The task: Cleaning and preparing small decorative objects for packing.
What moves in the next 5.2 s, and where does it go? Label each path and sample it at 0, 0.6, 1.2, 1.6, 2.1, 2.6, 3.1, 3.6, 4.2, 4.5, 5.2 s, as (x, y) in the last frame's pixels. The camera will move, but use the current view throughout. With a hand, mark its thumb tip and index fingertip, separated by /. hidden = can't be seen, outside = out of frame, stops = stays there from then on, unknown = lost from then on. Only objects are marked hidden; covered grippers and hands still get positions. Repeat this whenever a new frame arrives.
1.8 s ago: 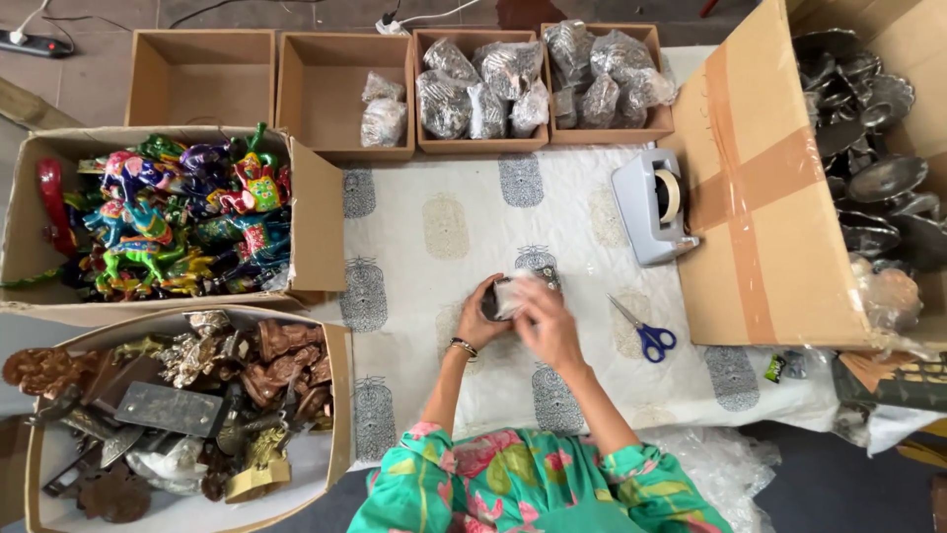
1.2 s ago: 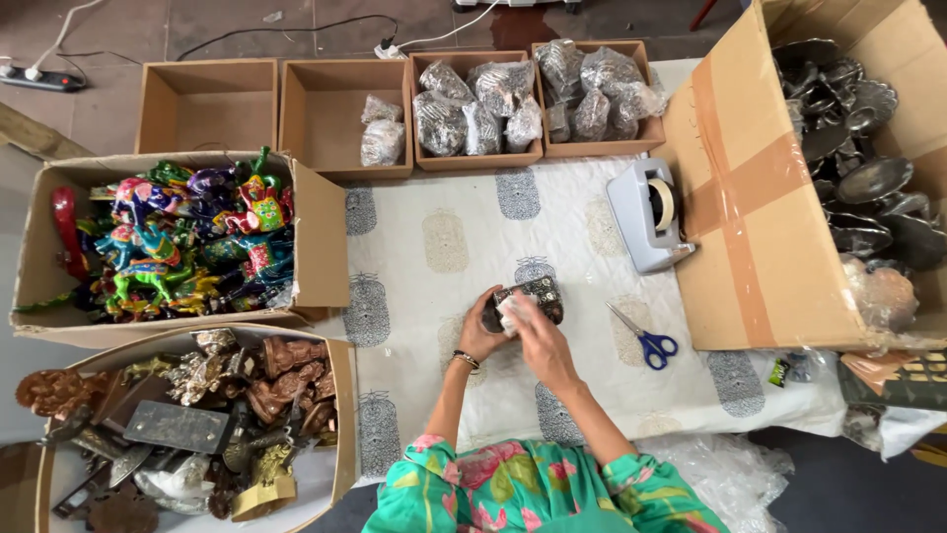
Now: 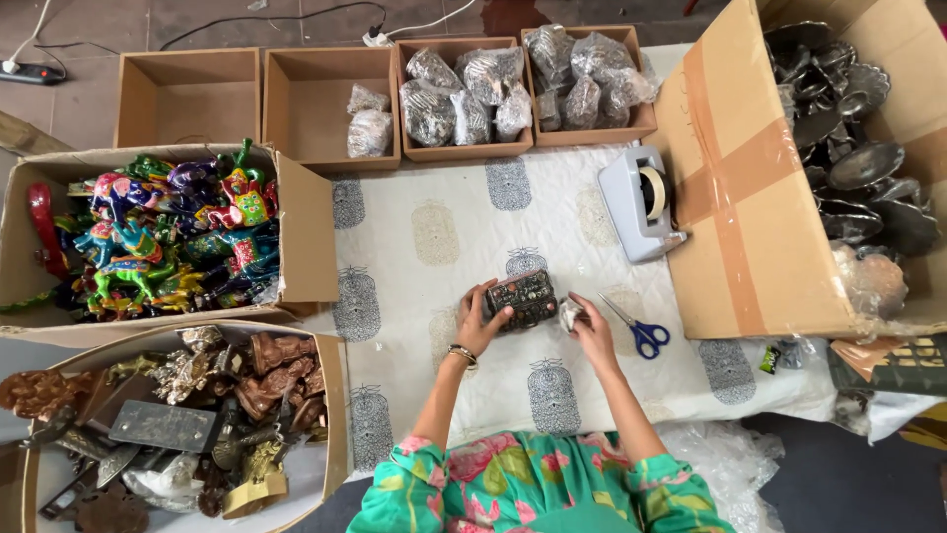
small dark ornate box: (521, 301) (514, 296) (519, 320) (523, 335) (524, 295) stops
white wiping cloth: (570, 312) (537, 293) (565, 317) (574, 358) (562, 310) (527, 292) (512, 301) (531, 310) (546, 307) (509, 311) (498, 299)
left hand: (511, 313)/(492, 282) (507, 324)/(483, 277) (505, 319)/(496, 294) (514, 361)/(491, 305) (502, 325)/(499, 274) (514, 334)/(500, 281) stops
right hand: (573, 320)/(569, 294) (545, 289)/(544, 275) (567, 305)/(561, 303) (557, 321)/(576, 356) (550, 298)/(553, 286) (525, 305)/(515, 302) (521, 317)/(506, 309) (539, 319)/(526, 310) (556, 319)/(543, 305) (525, 327)/(511, 314) (506, 312)/(489, 303)

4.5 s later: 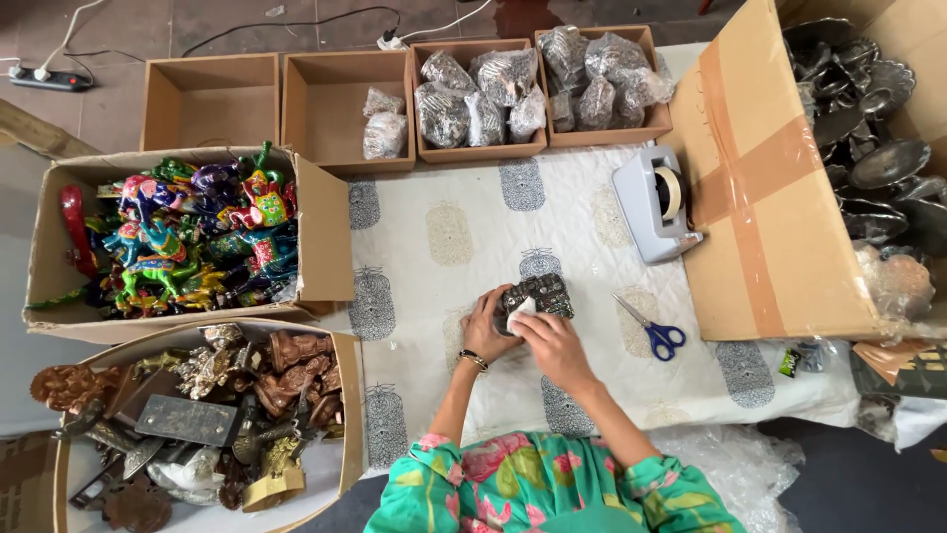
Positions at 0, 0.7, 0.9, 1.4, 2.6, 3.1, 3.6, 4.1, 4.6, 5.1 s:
small dark ornate box: (536, 303) (532, 303) (530, 307) (533, 305) (527, 311) (518, 318) (522, 314) (531, 316) stops
white wiping cloth: (521, 314) (510, 302) (563, 282) (574, 333) (520, 312) (517, 305) (529, 295) (552, 298) (571, 303) (578, 316)
right hand: (537, 330)/(524, 317) (518, 315)/(501, 305) (566, 284)/(555, 276) (575, 328)/(571, 312) (533, 307)/(524, 292) (525, 295)/(517, 283) (531, 282)/(526, 274) (559, 287)/(557, 278) (570, 309)/(566, 300) (574, 315)/(568, 305)

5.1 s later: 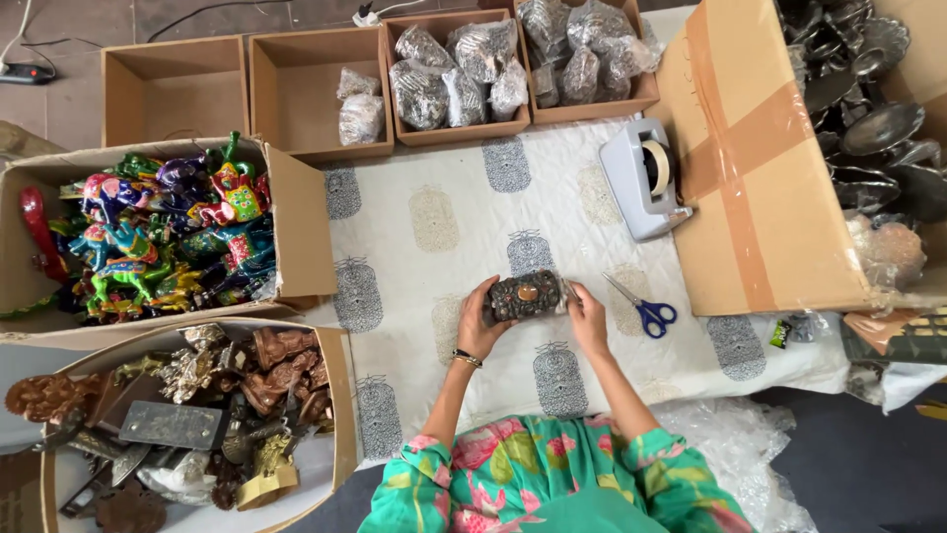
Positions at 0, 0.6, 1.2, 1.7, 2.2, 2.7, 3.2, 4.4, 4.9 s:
white wiping cloth: (570, 295) (573, 293) (508, 283) (489, 285) (539, 278) (550, 287) (579, 300) (558, 316) (519, 311)
right hand: (565, 294)/(560, 284) (568, 283)/(561, 277) (509, 296)/(503, 284) (491, 304)/(483, 284) (531, 284)/(534, 265) (536, 294)/(536, 287) (594, 306)/(578, 286) (563, 333)/(549, 323) (536, 323)/(524, 319)

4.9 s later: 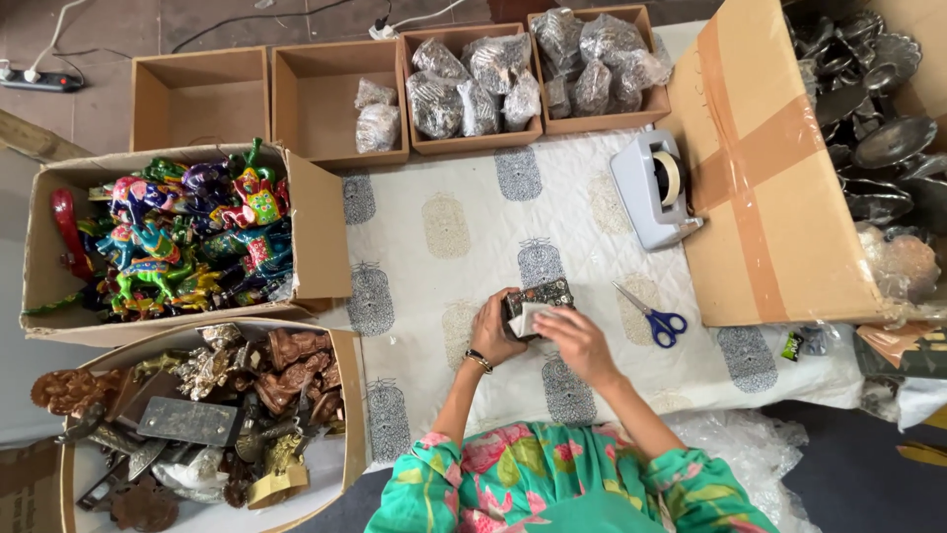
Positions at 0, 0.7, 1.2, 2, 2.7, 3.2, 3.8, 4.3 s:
white wiping cloth: (530, 318) (587, 302) (534, 328) (556, 291) (561, 270) (553, 333) (561, 278) (594, 311)
right hand: (547, 331)/(535, 327) (608, 304)/(595, 300) (541, 349)/(523, 341) (565, 302)/(557, 281) (558, 281)/(552, 266) (561, 352)/(541, 340) (575, 289)/(561, 277) (596, 316)/(589, 306)

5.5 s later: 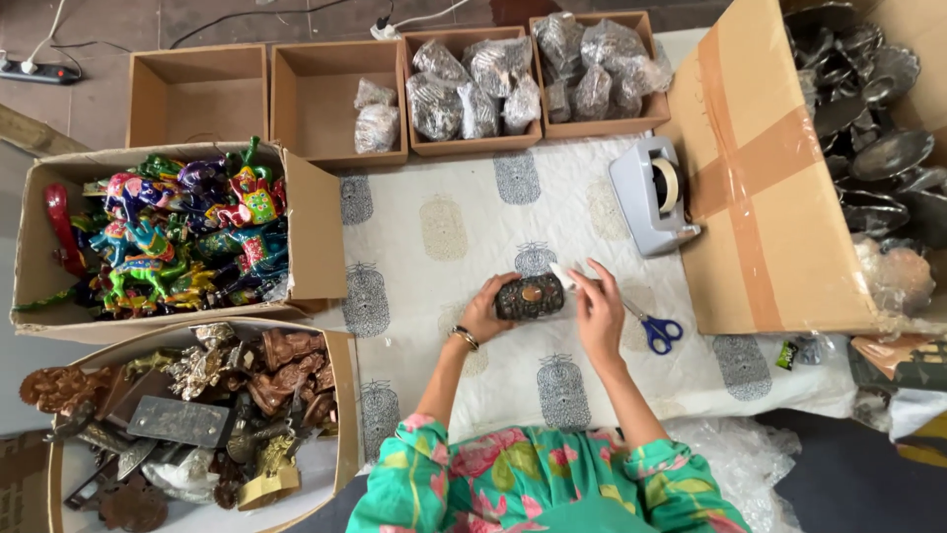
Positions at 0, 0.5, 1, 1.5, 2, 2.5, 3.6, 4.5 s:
white wiping cloth: (564, 277) (510, 347) (532, 315) (558, 332) (535, 297) (522, 307) (583, 309) (542, 313)
left hand: (517, 327)/(520, 276) (518, 328)/(523, 280) (515, 322)/(521, 280) (523, 329)/(511, 282) (525, 329)/(503, 289) (524, 328)/(504, 289) stops
right hand: (581, 292)/(573, 274) (539, 361)/(518, 352) (541, 335)/(525, 322) (557, 347)/(563, 336) (538, 312)/(527, 302) (530, 322)/(515, 311) (595, 322)/(582, 312) (552, 335)/(537, 324)

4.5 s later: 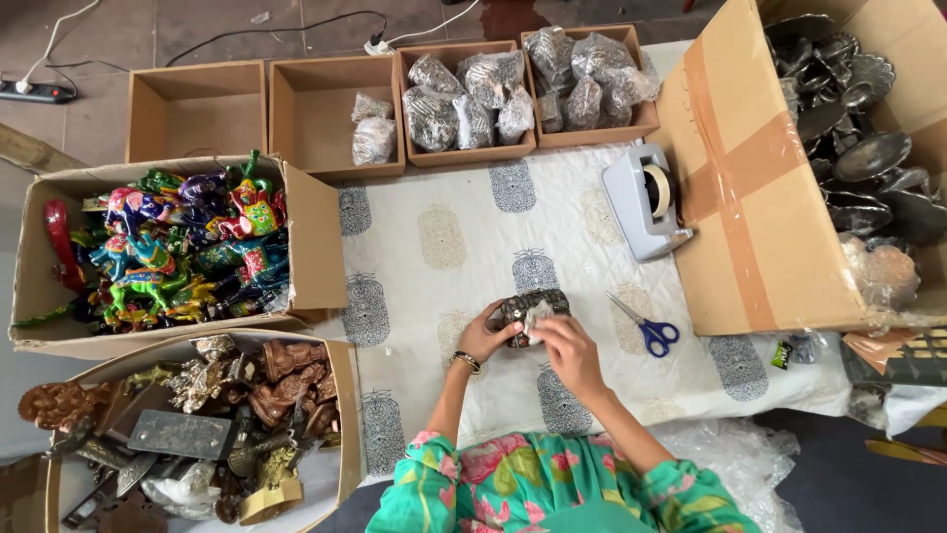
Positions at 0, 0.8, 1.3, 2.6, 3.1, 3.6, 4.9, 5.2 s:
small dark ornate box: (531, 315) (531, 313) (535, 316) (534, 314) (535, 316) (538, 319) (542, 336) (532, 305)
white wiping cloth: (537, 317) (548, 317) (544, 321) (578, 338) (574, 292) (554, 286) (596, 289) (596, 289)
left hand: (522, 327)/(504, 300) (520, 323)/(502, 300) (524, 329)/(503, 301) (523, 325)/(504, 300) (519, 326)/(501, 300) (523, 331)/(506, 303) (529, 358)/(516, 315) (517, 333)/(514, 289)
right hand: (548, 339)/(533, 328) (556, 328)/(550, 323) (546, 344)/(536, 335) (584, 340)/(577, 340) (582, 286)/(570, 277) (567, 285)/(553, 281) (548, 364)/(555, 303) (536, 325)/(552, 275)

